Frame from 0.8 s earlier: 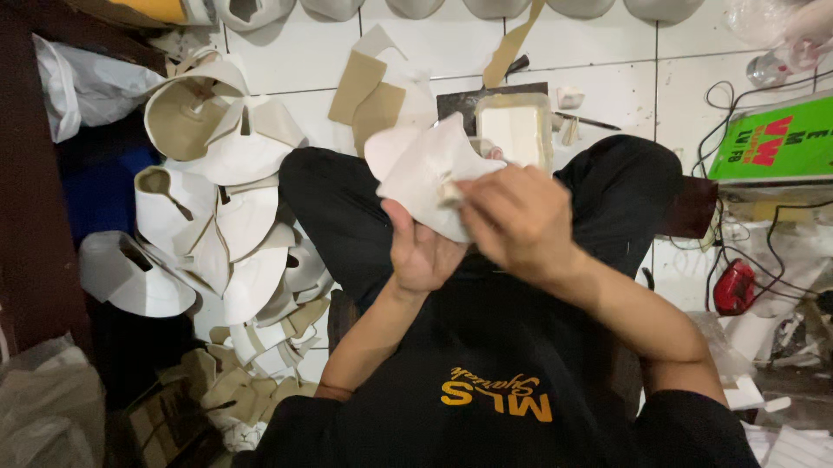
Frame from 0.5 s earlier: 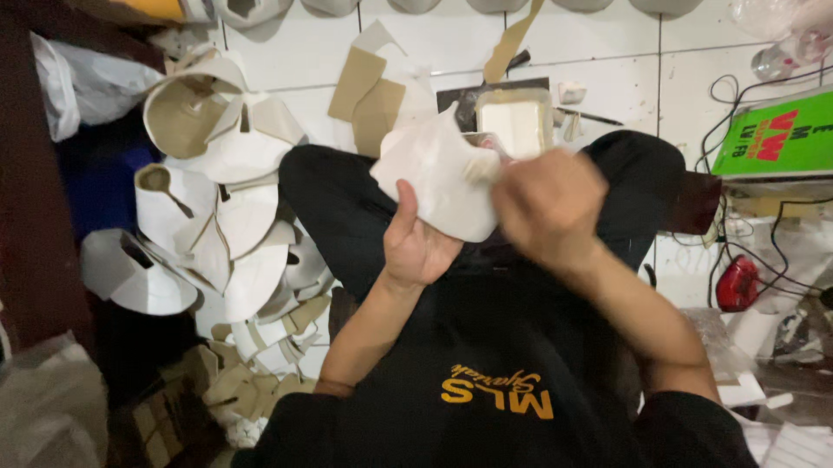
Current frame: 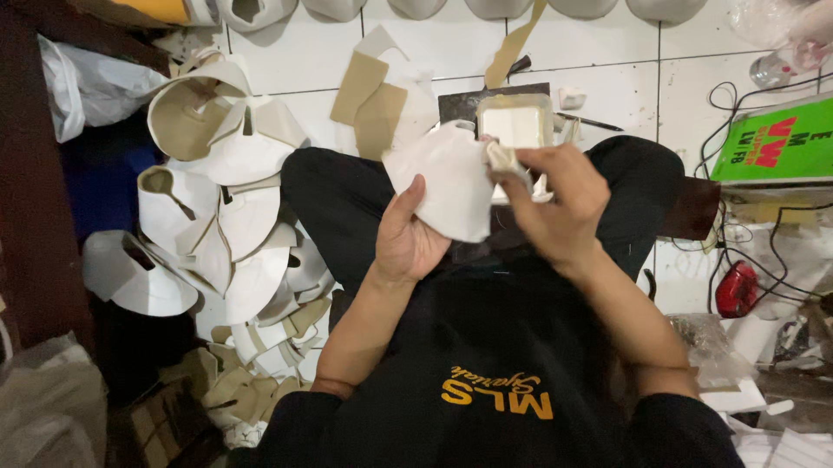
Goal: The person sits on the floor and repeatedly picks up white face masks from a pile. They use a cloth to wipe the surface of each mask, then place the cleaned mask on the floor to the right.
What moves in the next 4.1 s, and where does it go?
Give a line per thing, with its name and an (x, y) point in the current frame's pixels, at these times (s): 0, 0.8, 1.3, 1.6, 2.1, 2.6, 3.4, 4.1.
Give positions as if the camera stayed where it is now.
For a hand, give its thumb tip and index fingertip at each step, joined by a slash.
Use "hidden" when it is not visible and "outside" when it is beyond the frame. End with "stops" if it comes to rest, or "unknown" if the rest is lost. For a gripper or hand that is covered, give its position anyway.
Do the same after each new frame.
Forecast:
white face mask: (442, 179) (451, 173) (446, 174) (440, 174) (427, 172) (431, 177) (445, 184) (438, 181)
small white wiping cloth: (504, 161) (502, 135) (497, 160) (520, 180) (500, 191) (480, 170) (503, 136) (494, 147)
left hand: (414, 184)/(445, 148) (402, 193)/(464, 161) (400, 196)/(456, 160) (397, 199)/(445, 160) (383, 191)/(433, 144) (403, 207)/(446, 161) (397, 207)/(445, 165) (399, 215)/(456, 174)
right hand: (499, 175)/(517, 161) (504, 159)/(505, 165) (514, 163)/(511, 161) (517, 199)/(560, 173) (517, 213)/(499, 194) (494, 190)/(489, 183) (520, 158)/(509, 154) (491, 169)/(492, 166)

